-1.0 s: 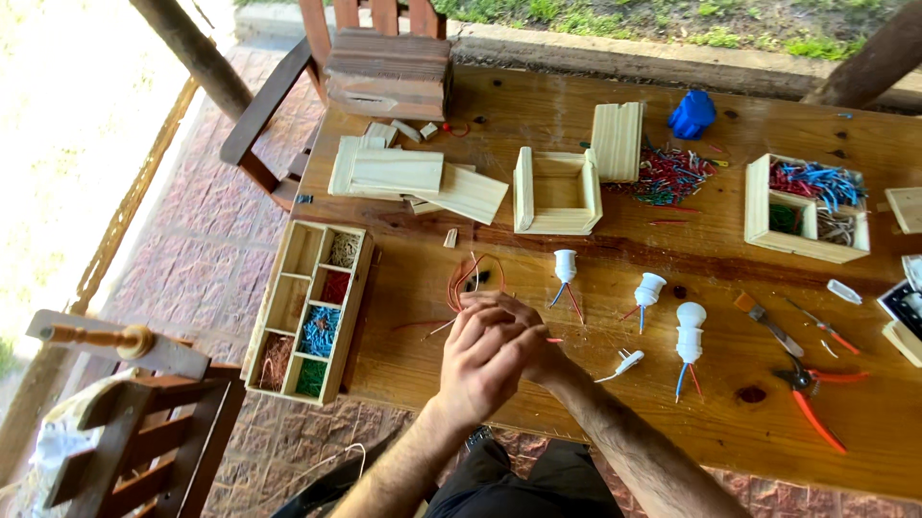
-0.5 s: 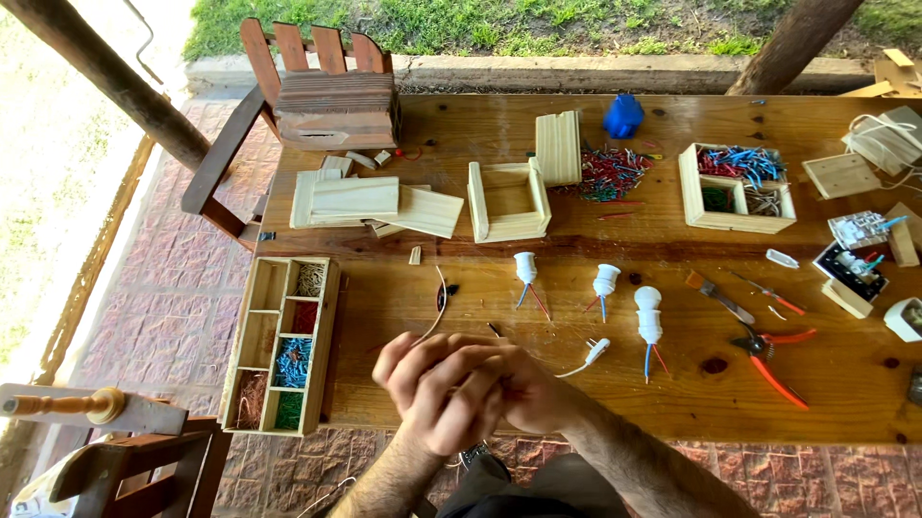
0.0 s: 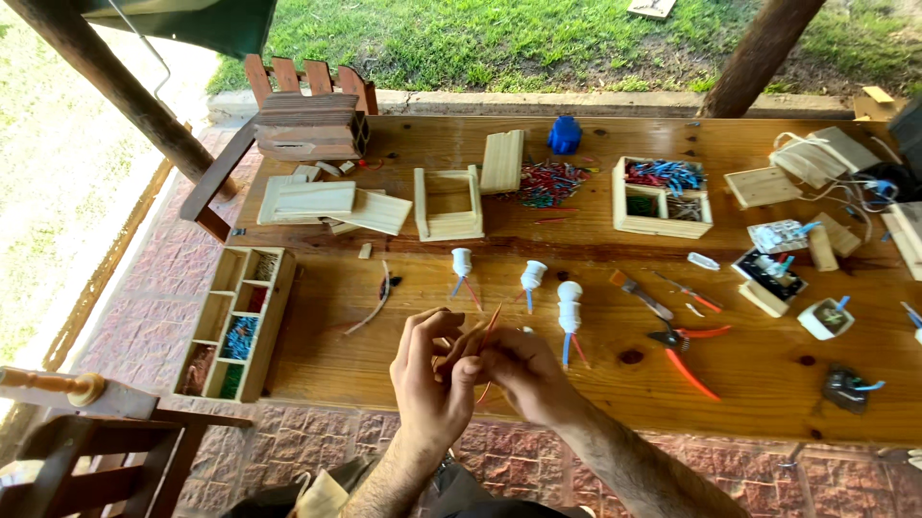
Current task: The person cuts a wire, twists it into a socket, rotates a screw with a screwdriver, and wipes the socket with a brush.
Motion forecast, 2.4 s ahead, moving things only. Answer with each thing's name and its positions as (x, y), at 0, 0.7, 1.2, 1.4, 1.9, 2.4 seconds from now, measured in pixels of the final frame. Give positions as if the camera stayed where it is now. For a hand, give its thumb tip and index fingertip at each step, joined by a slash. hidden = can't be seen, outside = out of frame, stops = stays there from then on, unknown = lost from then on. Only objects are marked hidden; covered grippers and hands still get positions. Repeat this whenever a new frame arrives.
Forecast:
long red wire: (478, 345) (727, 424) (723, 405) (672, 372) (439, 366) (367, 338)
left hand: (472, 364)/(460, 320) (659, 413)/(660, 404) (657, 378)/(657, 377) (579, 386)/(579, 384) (394, 354)/(411, 354) (431, 352)/(428, 330)
right hand: (479, 357)/(463, 359) (721, 375)/(703, 378) (721, 353)/(714, 351) (743, 325)/(734, 322) (499, 333)/(493, 323) (469, 338)/(474, 297)

